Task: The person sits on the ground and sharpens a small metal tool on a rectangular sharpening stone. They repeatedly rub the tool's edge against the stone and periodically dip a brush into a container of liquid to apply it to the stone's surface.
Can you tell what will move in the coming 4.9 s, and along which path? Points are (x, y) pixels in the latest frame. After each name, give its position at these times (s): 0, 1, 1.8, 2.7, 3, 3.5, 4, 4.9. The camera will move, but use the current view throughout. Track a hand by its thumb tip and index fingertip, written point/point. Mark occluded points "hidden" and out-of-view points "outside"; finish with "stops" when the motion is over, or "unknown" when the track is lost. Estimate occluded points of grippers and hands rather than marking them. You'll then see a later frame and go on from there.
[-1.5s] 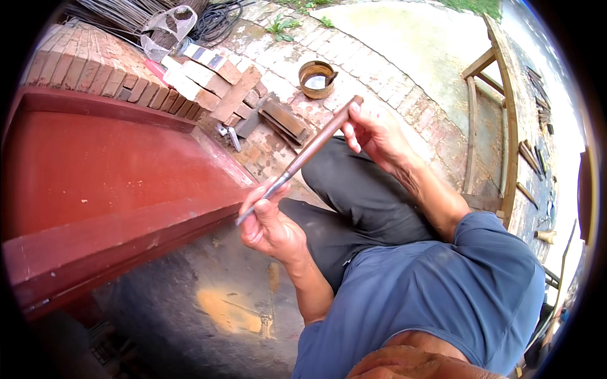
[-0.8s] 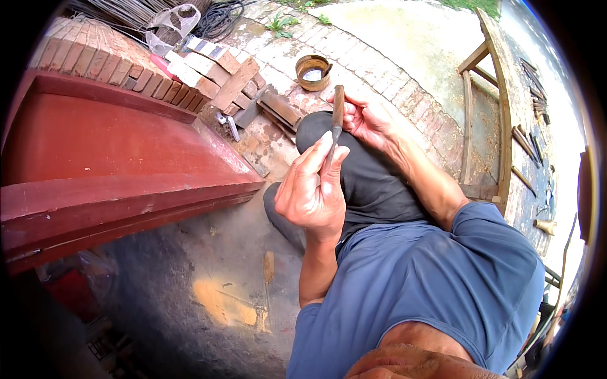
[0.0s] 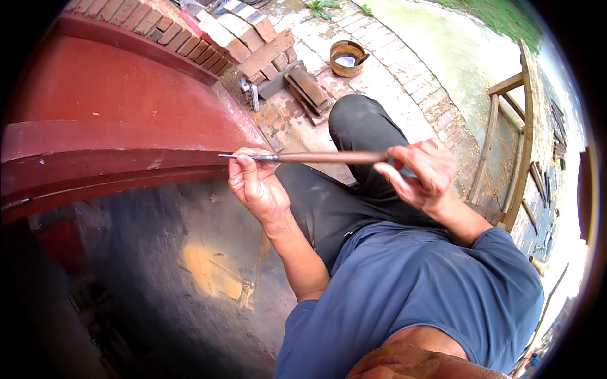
narrow chisel with brown wooden handle: (313, 157) (337, 187) (340, 195) (352, 164) (369, 102) (339, 83) (347, 116) (346, 122)
left hand: (240, 158)/(252, 154) (281, 153)/(298, 146) (280, 163)/(300, 167) (274, 143)/(289, 143) (279, 90)/(287, 92) (303, 64)/(321, 59) (338, 121)/(326, 99) (347, 124)/(326, 102)
right hand: (380, 167)/(392, 154) (354, 196)/(362, 223) (350, 212)/(365, 217) (392, 194)/(368, 161) (446, 90)/(401, 98) (346, 83)/(333, 87) (344, 114)/(337, 107) (340, 112)/(333, 107)

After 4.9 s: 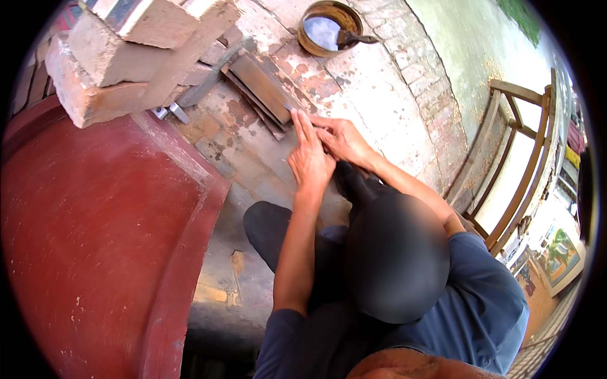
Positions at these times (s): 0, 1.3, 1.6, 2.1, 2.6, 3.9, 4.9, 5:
left hand: (328, 145)/(296, 111) (321, 142)/(303, 114) (319, 137)/(299, 109) (318, 136)/(296, 107) (323, 149)/(300, 118) (321, 143)/(302, 111) stops

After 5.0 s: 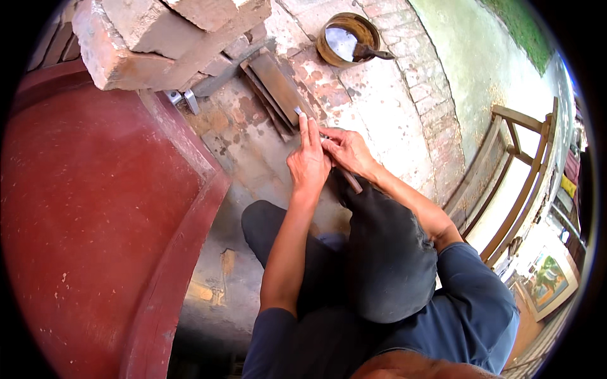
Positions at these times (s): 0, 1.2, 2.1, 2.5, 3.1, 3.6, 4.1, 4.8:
narrow chisel with brown wooden handle: (332, 157) (326, 154) (328, 155) (327, 148) (327, 135) (326, 144) (327, 144) (326, 135)
dark-handled brush: (371, 53) (351, 59) (366, 47) (364, 54) stops
left hand: (321, 149)/(308, 119) (332, 149)/(305, 122) (330, 148)/(305, 122) (324, 149)/(305, 119) (329, 145)/(307, 117) (339, 164)/(300, 123) (339, 161)/(301, 120) (333, 156)/(303, 113)
right hand: (323, 141)/(316, 129) (374, 64)/(366, 61) (389, 50)/(379, 52) (359, 89)/(360, 86) (330, 137)/(321, 122) (323, 142)/(312, 126) (320, 142)/(309, 125) (329, 136)/(314, 112)

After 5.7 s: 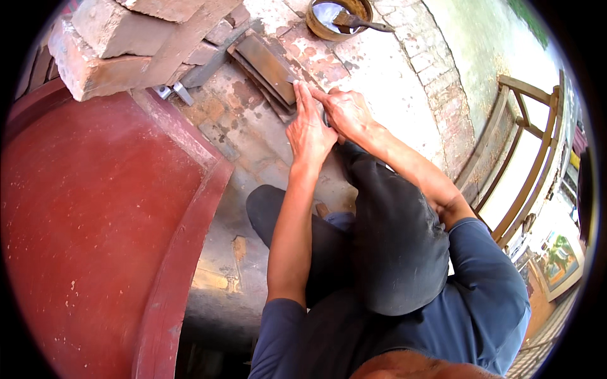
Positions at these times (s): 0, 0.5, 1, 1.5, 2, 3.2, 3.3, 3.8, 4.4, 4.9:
left hand: (338, 123)/(299, 87) (327, 132)/(305, 103) outside (398, 305)/(426, 280) (322, 133)/(299, 91) (326, 120)/(290, 81) (335, 135)/(302, 94) (332, 135)/(302, 93) (326, 122)/(294, 82) (330, 134)/(301, 92)

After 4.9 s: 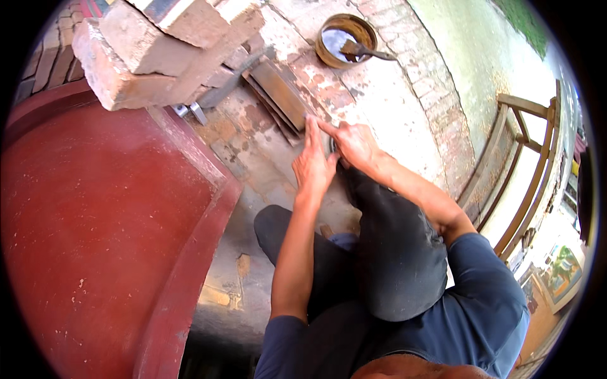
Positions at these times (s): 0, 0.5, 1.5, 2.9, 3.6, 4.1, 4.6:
narrow chisel with brown wooden handle: (339, 135) (334, 130) (325, 122) (332, 125) (330, 122) (339, 140) (333, 126)
left hand: (333, 158)/(306, 118) (329, 150)/(302, 111) (320, 140)/(293, 104) (326, 144)/(296, 104) (327, 145)/(298, 106) (336, 162)/(309, 120) (326, 146)/(299, 107)
right hand: (337, 138)/(316, 116) (333, 135)/(311, 111) (324, 126)/(302, 107) (333, 132)/(311, 109) (334, 134)/(311, 107) (340, 143)/(317, 120) (334, 132)/(311, 110)

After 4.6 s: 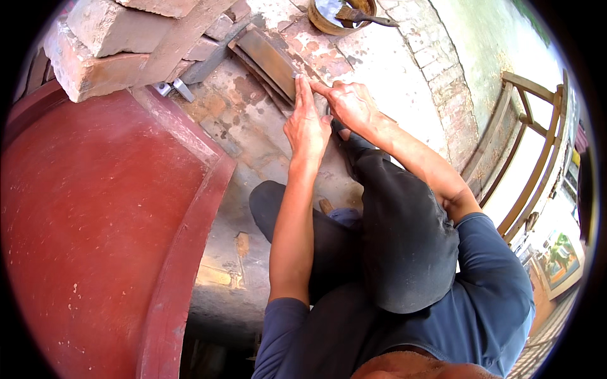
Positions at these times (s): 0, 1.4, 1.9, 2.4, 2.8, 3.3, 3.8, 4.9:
narrow chisel with brown wooden handle: (336, 97) (332, 98) (344, 111) (328, 100) (327, 101) (340, 111) (332, 99) (342, 107)
left hand: (328, 118)/(298, 76) (326, 118)/(299, 79) (333, 131)/(312, 90) (322, 115)/(300, 78) (324, 116)/(301, 78) (333, 131)/(309, 90) (329, 118)/(300, 80) (333, 130)/(307, 87)
right hand: (336, 103)/(311, 79) (337, 111)/(314, 87) (345, 116)/(324, 93) (331, 109)/(309, 79) (330, 107)/(310, 80) (340, 118)/(319, 92) (337, 112)/(313, 88) (342, 115)/(320, 87)

